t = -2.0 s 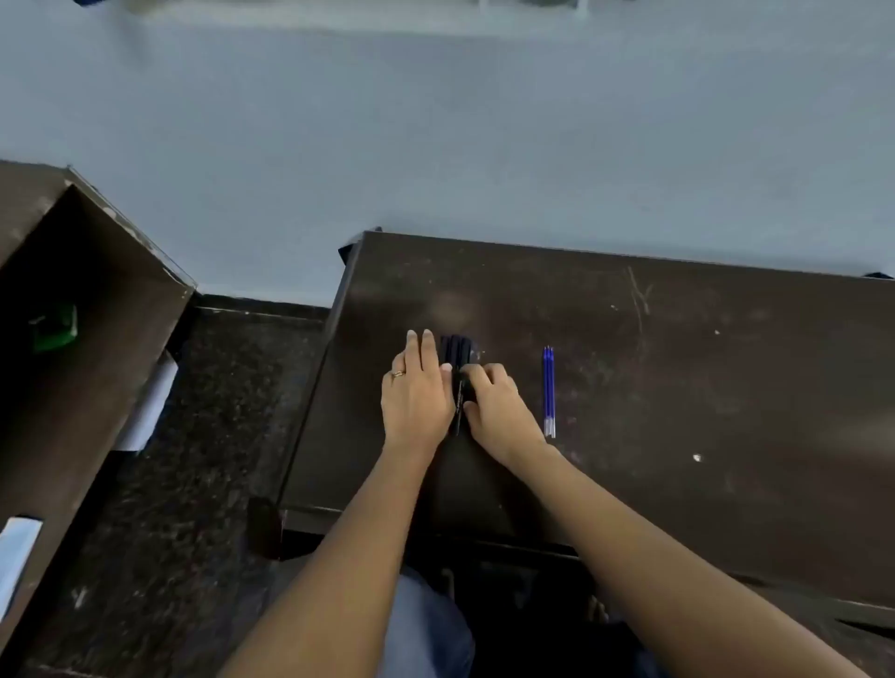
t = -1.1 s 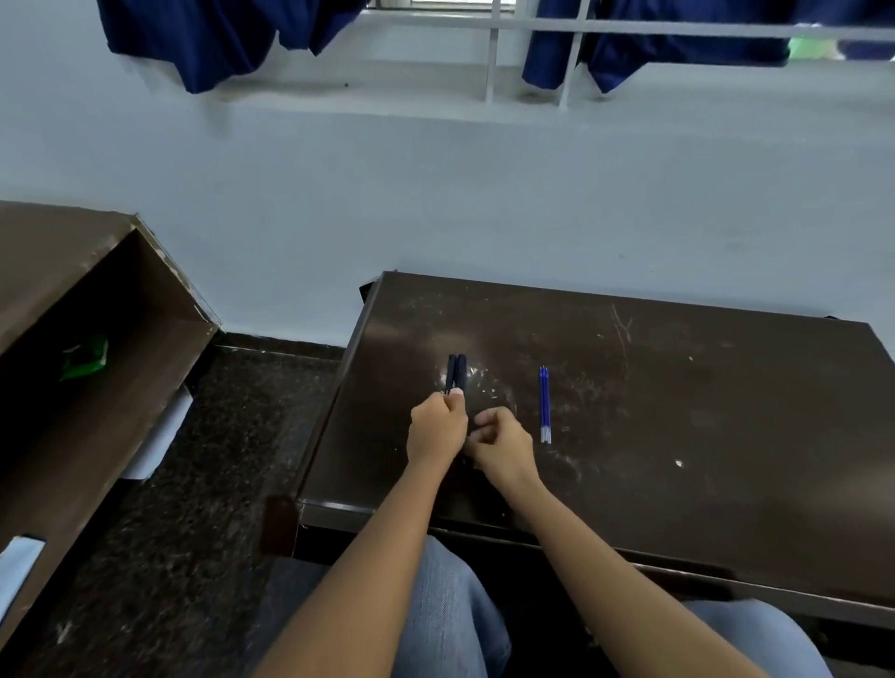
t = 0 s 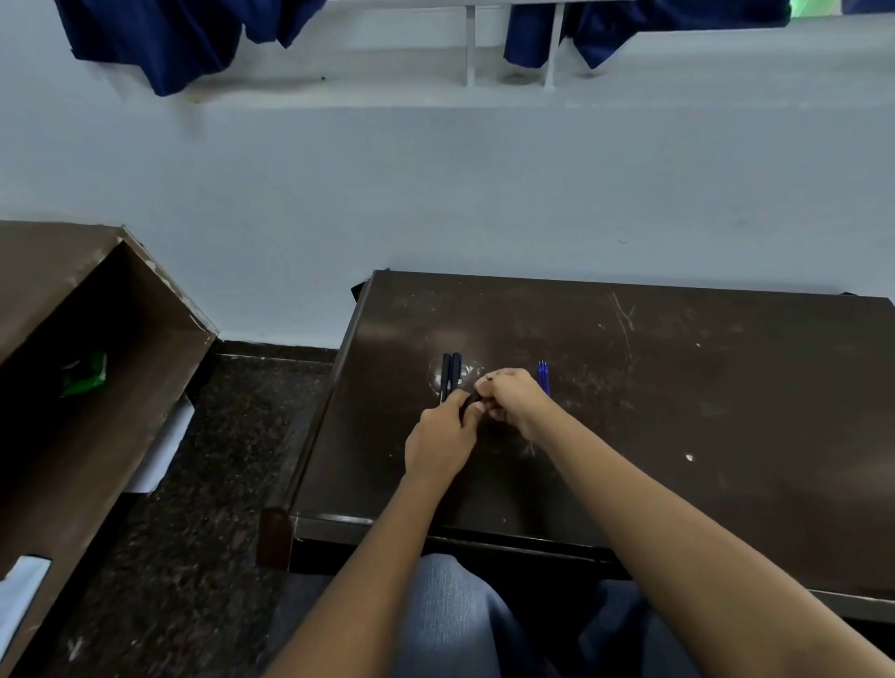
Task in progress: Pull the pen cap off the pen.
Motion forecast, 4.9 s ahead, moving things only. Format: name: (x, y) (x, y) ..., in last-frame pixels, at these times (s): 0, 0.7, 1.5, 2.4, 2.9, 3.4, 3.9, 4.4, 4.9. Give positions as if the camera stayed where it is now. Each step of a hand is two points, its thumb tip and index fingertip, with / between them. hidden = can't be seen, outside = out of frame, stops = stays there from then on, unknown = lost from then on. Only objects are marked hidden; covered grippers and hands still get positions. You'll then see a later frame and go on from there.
black pen barrel: (468, 401) (468, 358) hidden (485, 345) (482, 352) (480, 354) (479, 355) (477, 360) (457, 352)
black pen grip with blue tip: hidden (476, 345) (500, 338) (502, 329) (503, 340) (502, 342) (493, 343) (502, 345) (493, 387)
blue ink cartridge: hidden hidden hidden hidden hidden hidden hidden (483, 352) (466, 339)
left hand: (479, 401)/(475, 410) (463, 362)/(479, 366) (481, 349)/(483, 373) (489, 343)/(486, 352) (484, 347)/(482, 351) (481, 341)/(478, 356) (474, 354)/(472, 355) (471, 358)/(476, 358) (449, 352)/(459, 352)
right hand: (485, 391)/(475, 391) (486, 434)/(483, 425) (482, 344)/(478, 347) (496, 337)/(488, 335) (495, 345)/(488, 340) (479, 340)/(480, 349) (483, 350)/(479, 346) (497, 352)/(486, 335) (496, 395)/(495, 387)

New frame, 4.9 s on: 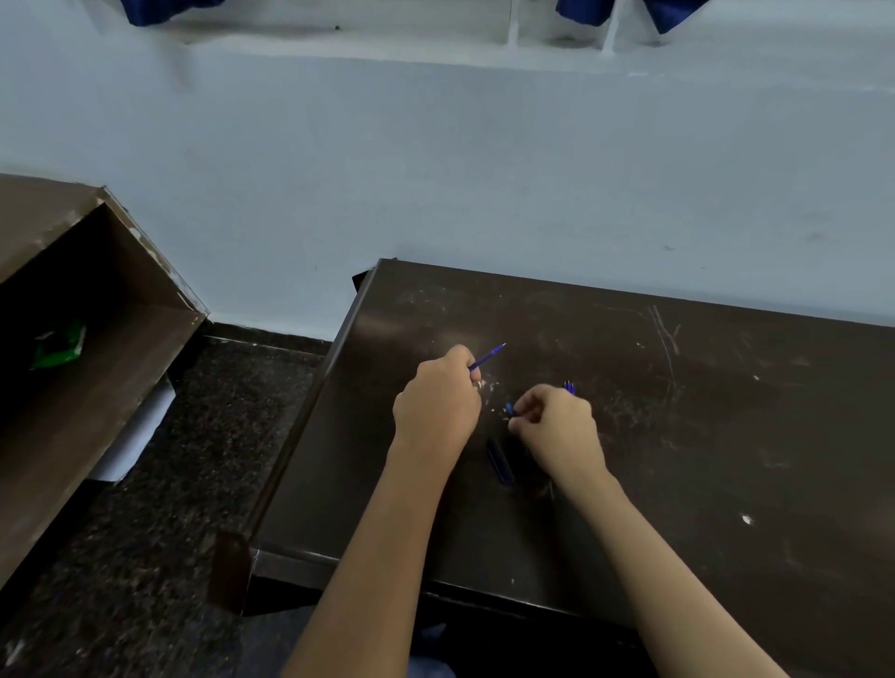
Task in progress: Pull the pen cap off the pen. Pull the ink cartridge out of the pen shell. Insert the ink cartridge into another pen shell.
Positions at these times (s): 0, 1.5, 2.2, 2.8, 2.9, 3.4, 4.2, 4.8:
black pen barrel: (471, 366) hidden (463, 360) (482, 365) (481, 366) (487, 368) (493, 355) (489, 354)
black pen grip with blue tip: (510, 411) (505, 451) (505, 451) (505, 451) (505, 451) (505, 451) (505, 451) (499, 442)
blue ink cartridge: (488, 355) (469, 338) (478, 337) (499, 340) stops
blue ink cartridge: hidden (553, 445) (553, 445) (553, 445) (570, 432) (576, 375) (520, 336) (507, 335)
left hand: (461, 366)/(473, 366) (450, 368)/(458, 364) (458, 369)/(459, 361) (472, 373)/(489, 378) (471, 376)/(487, 380) (472, 368)/(496, 389) (483, 349)/(500, 363) (475, 346)/(497, 362)
right hand: (513, 420)/(512, 410) (490, 344)/(479, 344) (504, 322)/(493, 315) (561, 420)/(589, 426) (560, 424)/(586, 424) (575, 370)/(571, 392) (507, 365)/(499, 357) (492, 450)/(506, 442)

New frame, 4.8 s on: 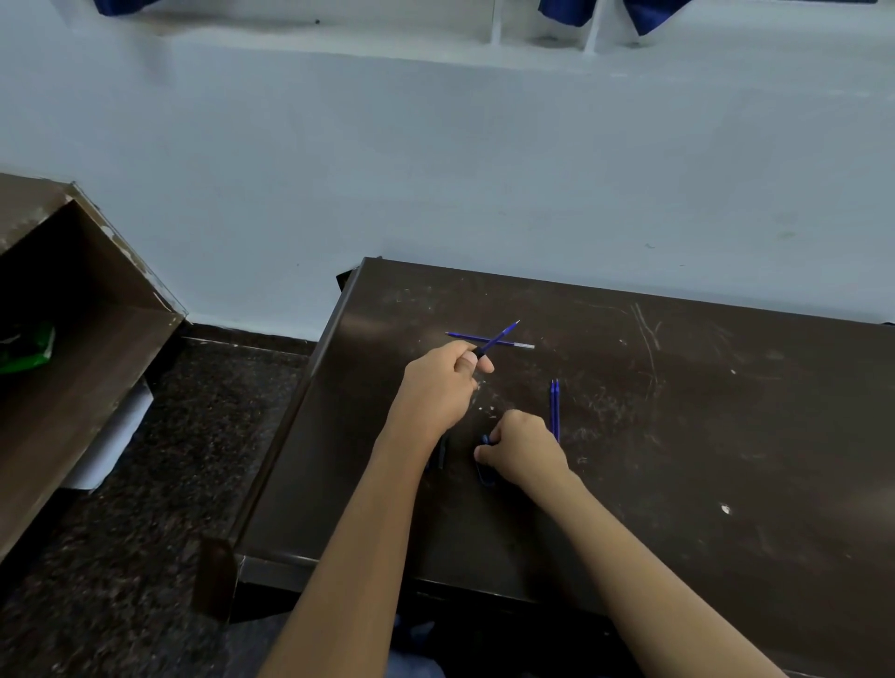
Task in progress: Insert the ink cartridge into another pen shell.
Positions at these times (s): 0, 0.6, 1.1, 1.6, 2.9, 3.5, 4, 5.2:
black pen barrel: (477, 354) (479, 362) (483, 362) (473, 364) (495, 353) (494, 357) (500, 353) (468, 356)
black pen cap with blue clip: (485, 474) (485, 474) (485, 474) (485, 474) (485, 474) (485, 474) (485, 474) (490, 406)
black pen grip with blue tip: (487, 440) (557, 328) (526, 332) (520, 332) (529, 327) (527, 327) (526, 329) (495, 339)
left hand: (462, 345)/(484, 361) (466, 355)/(490, 370) (472, 356)/(490, 370) (484, 359)/(481, 366) (485, 335)/(494, 356) (491, 331)/(495, 354) (490, 347)/(505, 372) (466, 355)/(463, 363)
right hand: (480, 449)/(494, 440) (552, 324)/(549, 319) (525, 332)/(515, 325) (519, 332)/(509, 324) (526, 319)/(517, 327) (522, 321)/(512, 327) (521, 325)/(512, 337) (498, 415)/(497, 404)

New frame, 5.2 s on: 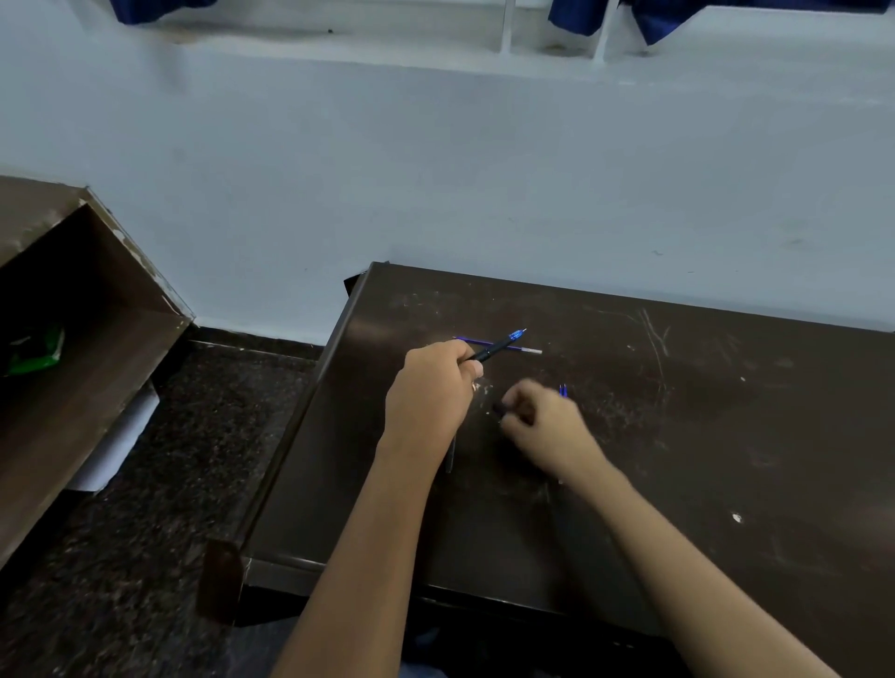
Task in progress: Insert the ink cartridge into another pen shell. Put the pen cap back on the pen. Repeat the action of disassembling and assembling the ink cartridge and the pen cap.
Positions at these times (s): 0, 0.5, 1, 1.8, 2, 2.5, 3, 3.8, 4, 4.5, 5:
black pen barrel: (477, 359) (489, 367) (485, 376) (504, 396) (508, 404) (501, 411) (510, 410) (511, 433) stops
black pen cap with blue clip: (499, 410) (559, 346) (511, 370) (524, 370) (511, 388) (503, 394) (511, 388) stops
black pen grip with blue tip: (505, 343) (516, 357) hidden hidden hidden hidden hidden hidden hidden hidden hidden
black pen barrel: hidden hidden hidden hidden hidden hidden hidden hidden (454, 444) (459, 408) (463, 392)
left hand: (475, 359)/(472, 366) (485, 373)/(486, 377) (492, 376)/(490, 376) (499, 415)/(497, 397) (473, 404)/(474, 396) (471, 401)/(466, 383) (473, 400)/(465, 382) (461, 403)/(456, 379) (448, 384)/(452, 370) (435, 375)/(445, 364) (449, 364)/(439, 389)
right hand: (506, 420)/(505, 408) (565, 343)/(540, 337) (526, 364)/(505, 362) (499, 393)/(496, 397) (499, 412)/(497, 415) (512, 418)/(520, 382) (517, 414)/(522, 380) (514, 412)/(521, 407) (486, 410)/(479, 382) (454, 436)/(454, 428) (453, 418)/(466, 396)

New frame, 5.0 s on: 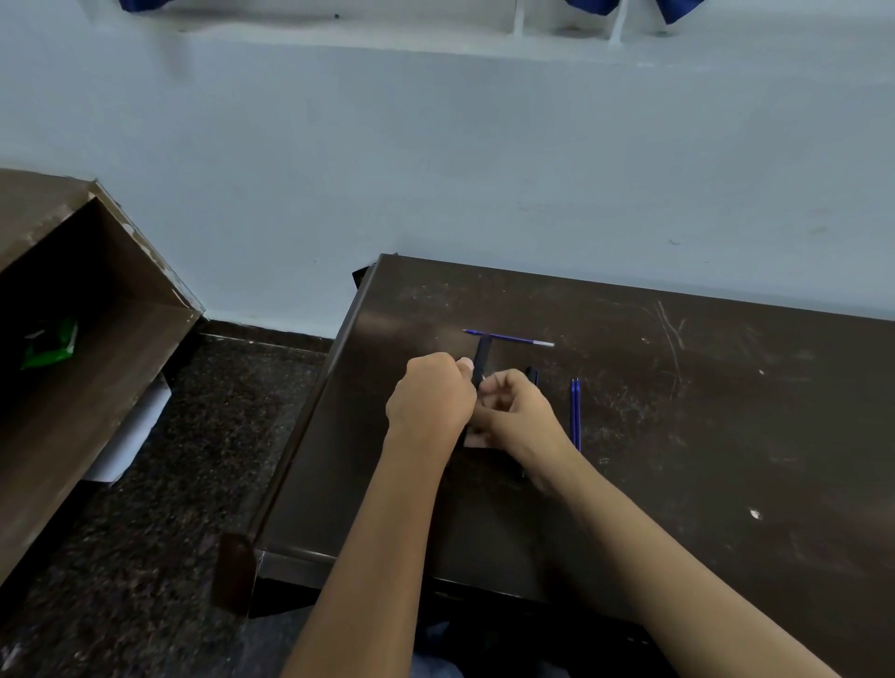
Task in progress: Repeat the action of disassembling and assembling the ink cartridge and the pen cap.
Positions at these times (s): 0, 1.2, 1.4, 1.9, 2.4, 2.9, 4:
black pen barrel: (475, 386) (497, 368) (496, 369) (475, 370) (466, 340) (481, 359) (514, 349)
black pen cap with blue clip: (482, 354) (528, 363) (531, 363) (566, 359) (492, 450) stops
black pen grip with blue tip: hidden hidden hidden (490, 365) (483, 324) (512, 342) (543, 334)
left hand: (461, 357)/(450, 383) (500, 357)/(482, 383) (499, 360)/(481, 384) (470, 357)/(461, 376) (462, 334)/(458, 359) (483, 354)/(475, 374) (504, 339)/(507, 374)
right hand: (464, 412)/(477, 389) (503, 351)/(502, 371) (501, 353)/(502, 371) (550, 357)/(549, 355) (485, 446)/(476, 431) (503, 343)/(498, 360) (522, 326)/(522, 321)

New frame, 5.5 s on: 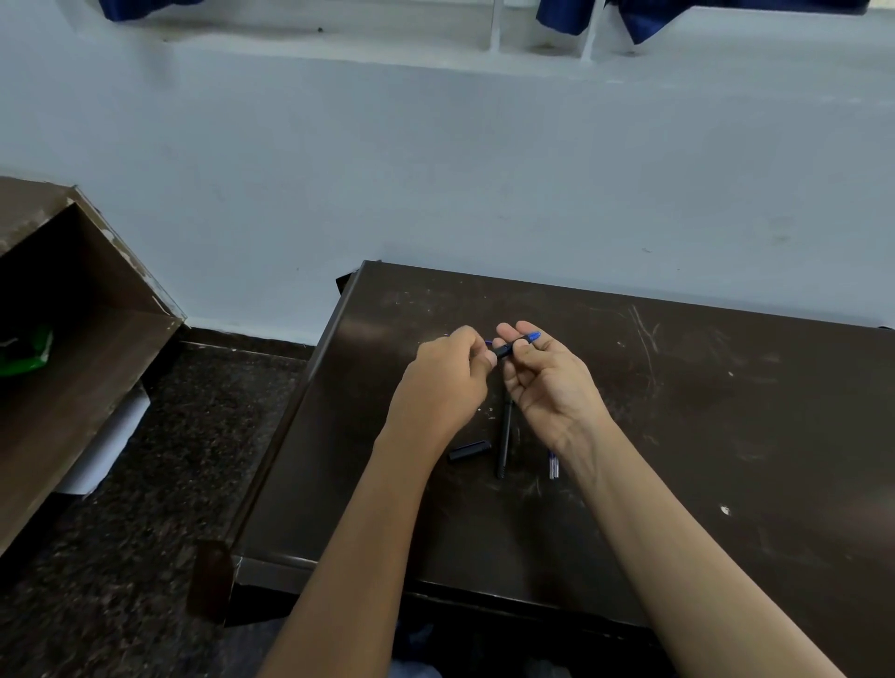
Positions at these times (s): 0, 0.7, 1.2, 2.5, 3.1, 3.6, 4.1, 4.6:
black pen barrel: (492, 355) (475, 358) (483, 367) (452, 355) (460, 365) (459, 377) stops
black pen grip with blue tip: (519, 343) (498, 344) (513, 352) (460, 432) (463, 439) stops
blue ink cartridge: hidden hidden hidden (483, 334) (491, 348) (556, 343) (479, 355) (472, 347)
left hand: (487, 349)/(485, 356) (463, 344)/(464, 354) (473, 356)/(483, 356) (431, 353)/(459, 342) (446, 366)/(468, 357) (444, 385)/(469, 370) (453, 390)/(475, 372) (452, 388)/(473, 371)
right hand: (513, 347)/(514, 324) (491, 341)/(489, 337) (495, 341)/(499, 334) (475, 431)/(452, 428) (478, 359)/(468, 349) (552, 341)/(540, 328) (491, 355)/(484, 354) (480, 346)/(479, 336)

